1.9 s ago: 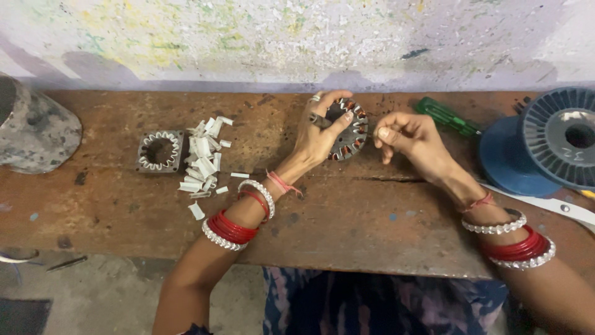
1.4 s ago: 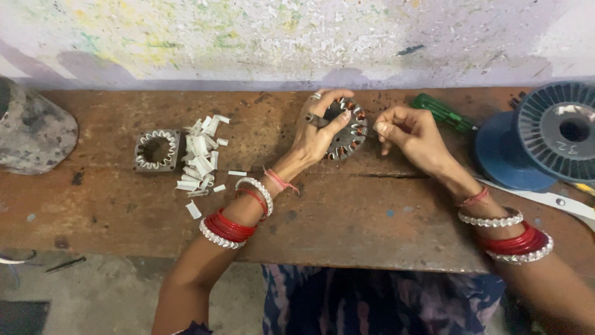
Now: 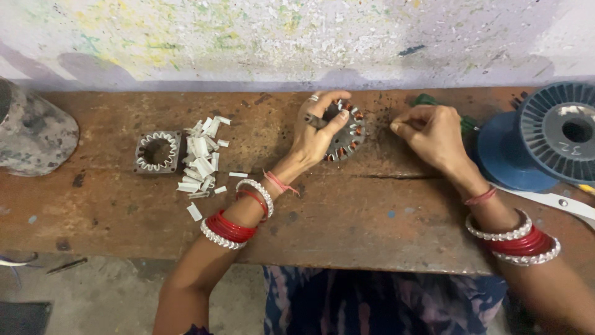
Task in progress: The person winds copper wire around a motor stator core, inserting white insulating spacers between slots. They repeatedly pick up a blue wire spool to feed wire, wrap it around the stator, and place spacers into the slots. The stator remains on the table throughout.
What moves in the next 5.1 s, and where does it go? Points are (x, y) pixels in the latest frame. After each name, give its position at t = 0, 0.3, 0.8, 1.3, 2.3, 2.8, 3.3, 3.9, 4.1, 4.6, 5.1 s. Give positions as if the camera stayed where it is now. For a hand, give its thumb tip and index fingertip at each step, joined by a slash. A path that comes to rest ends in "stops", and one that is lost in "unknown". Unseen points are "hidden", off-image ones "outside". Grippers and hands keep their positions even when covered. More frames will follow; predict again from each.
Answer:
thin copper wire: (383, 127) (378, 128) (370, 132) (372, 129) (377, 126) (370, 132) (363, 138) (372, 130) (371, 131) (384, 122) (369, 128)
left hand: (346, 116)/(347, 99) (350, 119)/(350, 101) (352, 122)/(351, 104) (346, 118)/(346, 100) (341, 113)/(340, 98) (346, 120)/(345, 102) (344, 118)/(344, 102) (345, 111)/(345, 97) (347, 111)/(343, 95) (351, 133)/(353, 100) (357, 132)/(349, 94)
right hand: (398, 127)/(400, 122) (401, 129)/(392, 100) (376, 132)/(376, 127) (378, 127)/(378, 124) (400, 126)/(402, 122) (373, 138)/(367, 122) (368, 138)/(371, 138) (379, 129)/(382, 129) (380, 131)/(383, 131) (396, 120)/(400, 115) (375, 130)/(371, 115)

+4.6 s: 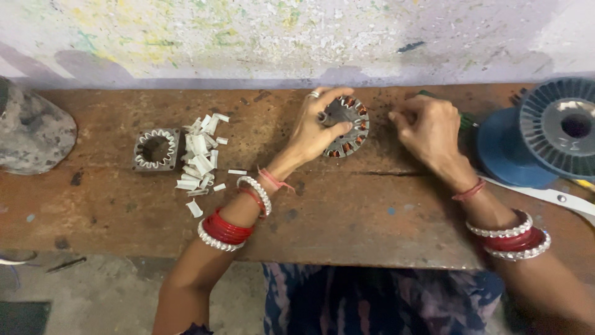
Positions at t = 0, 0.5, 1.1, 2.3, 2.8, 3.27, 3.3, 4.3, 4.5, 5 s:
thin copper wire: (381, 118) (367, 124) (369, 128) (368, 127) (367, 125) (371, 128) (371, 128) (366, 128) (369, 120) (370, 133)
right hand: (394, 116)/(398, 111) (372, 126)/(368, 110) (376, 128)/(378, 130) (372, 129)/(367, 115) (373, 125)/(374, 121) (382, 129)/(380, 125) (383, 128)/(381, 125) (373, 128)/(374, 121) (378, 120)/(378, 117) (379, 134)/(380, 133)

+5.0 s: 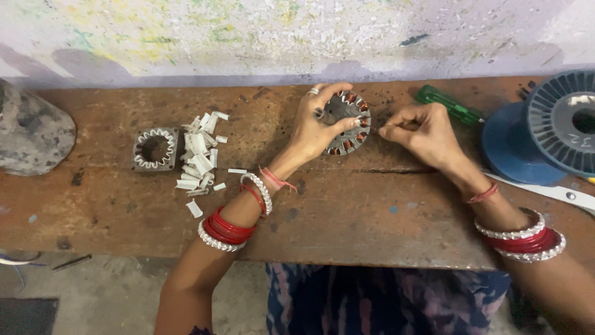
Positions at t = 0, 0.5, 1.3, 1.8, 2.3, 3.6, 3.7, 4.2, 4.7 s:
thin copper wire: (376, 130) (384, 113) (411, 110) (379, 140) (410, 112) (379, 133) (377, 135) (397, 99) (380, 139)
left hand: (356, 124)/(350, 90) (353, 119)/(321, 60) (386, 142)/(396, 112) (379, 145)/(392, 102) (374, 141)/(380, 135) (372, 140)/(369, 111) (373, 137)/(374, 109) (367, 134)/(362, 124) (384, 147)/(379, 123)
right hand: (385, 132)/(386, 130) (402, 108)/(413, 108) (456, 75)/(461, 75) (380, 137)/(387, 129) (438, 80)/(448, 84) (397, 118)/(400, 115) (385, 130)/(391, 128) (422, 90)/(429, 94) (388, 136)/(385, 132)

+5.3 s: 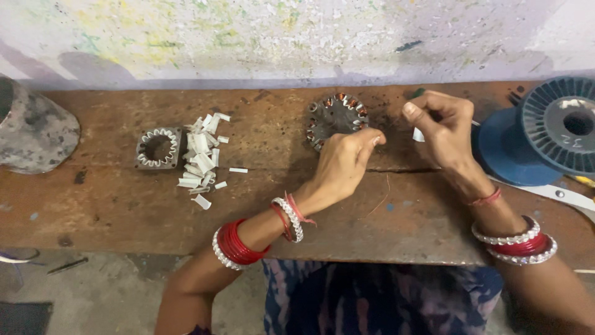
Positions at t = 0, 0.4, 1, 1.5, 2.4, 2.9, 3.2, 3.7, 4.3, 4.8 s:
blue wire spool: (546, 134) (546, 134) (540, 132) (496, 106) (417, 103) (418, 100) (425, 98) (462, 124) (470, 66) (452, 73)
thin copper wire: (390, 133) (379, 131) (390, 135) (393, 129) (407, 133) (407, 127) (415, 134) (421, 144) (429, 156) (442, 163)
left hand: (374, 139)/(381, 139) (373, 136)/(377, 137) (380, 146)/(382, 143) (384, 140)/(388, 137) (406, 137)/(409, 132) (406, 131)/(402, 136) (412, 138)/(408, 133) (385, 137)/(391, 145) (417, 161)/(428, 160) (435, 170)/(446, 160)
right hand: (405, 109)/(402, 114) (384, 131)/(389, 130) (516, 128)/(541, 123) (512, 110)/(553, 72) (422, 117)/(457, 81) (407, 121)/(458, 88) (417, 115)/(467, 89) (513, 109)/(498, 76) (469, 93)/(529, 52) (443, 101)/(504, 60)

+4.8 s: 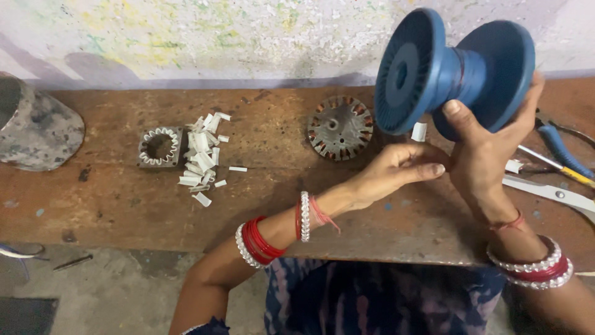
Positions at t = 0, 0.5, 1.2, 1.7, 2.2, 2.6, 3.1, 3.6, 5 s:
blue wire spool: (456, 76) (479, 124) (445, 98) (435, 76) (435, 77) (438, 81) (441, 84) (466, 114) (473, 109)
thin copper wire: (444, 165) hidden hidden hidden hidden hidden hidden (382, 115) (372, 118)
left hand: (438, 172)/(449, 162) (407, 141)/(417, 130) (392, 127)/(381, 117) (378, 122)/(376, 78) (353, 101)/(348, 77) (344, 105)/(339, 99) (336, 102)/(332, 99) (332, 98)/(326, 100) (335, 118)/(335, 106)
right hand: (446, 103)/(508, 64) (513, 132)/(503, 74) (454, 106)/(442, 87) (423, 106)/(465, 74) (430, 104)/(469, 67) (443, 111)/(468, 74) (444, 110)/(470, 73) (468, 144)/(461, 98) (383, 115)/(383, 113)

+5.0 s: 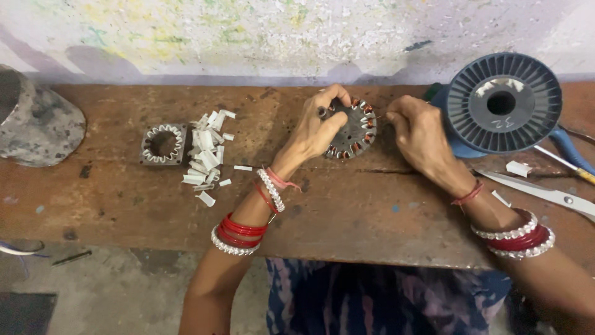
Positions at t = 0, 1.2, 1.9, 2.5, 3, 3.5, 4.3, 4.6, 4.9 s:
round stator with shaft and copper coils: (348, 128) (325, 124) (329, 128) (327, 126) (325, 126) (335, 131) (327, 128) stops
thin copper wire: (381, 116) (360, 137) (356, 138) (357, 139) (364, 130) (362, 129) (358, 141) (367, 134) (355, 141)
left hand: (344, 116)/(344, 103) (319, 91)/(320, 102) (330, 99)/(326, 103) (327, 97)/(326, 104) (319, 101)/(320, 109) (337, 108)/(336, 112) (320, 106)/(323, 112) (318, 107)/(321, 112) (326, 106)/(324, 114)
right hand: (393, 113)/(393, 111) (376, 137)/(374, 138) (363, 142)/(364, 135) (370, 140)/(365, 137) (384, 131)/(378, 131) (373, 145)/(366, 124) (366, 145)/(368, 140) (386, 137)/(381, 133) (360, 147)/(361, 134)

